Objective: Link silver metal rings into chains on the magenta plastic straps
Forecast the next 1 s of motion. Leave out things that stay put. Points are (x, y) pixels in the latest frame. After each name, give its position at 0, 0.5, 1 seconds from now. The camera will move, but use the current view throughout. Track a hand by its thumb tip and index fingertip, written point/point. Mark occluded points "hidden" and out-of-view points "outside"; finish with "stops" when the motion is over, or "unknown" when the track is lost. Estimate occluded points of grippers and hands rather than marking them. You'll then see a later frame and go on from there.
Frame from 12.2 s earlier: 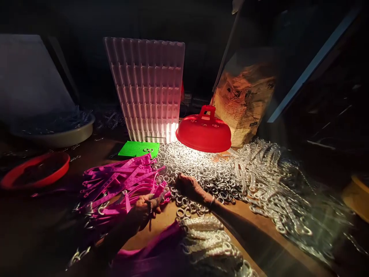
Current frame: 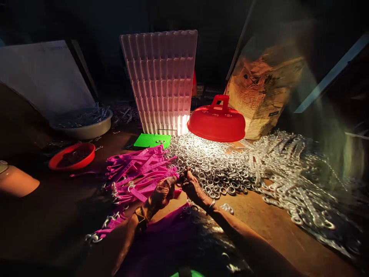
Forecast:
small metal pliers: hidden (175, 183) (181, 227)
right hand: (183, 180)/(184, 180) (178, 185)/(177, 183) (190, 243)/(187, 229)

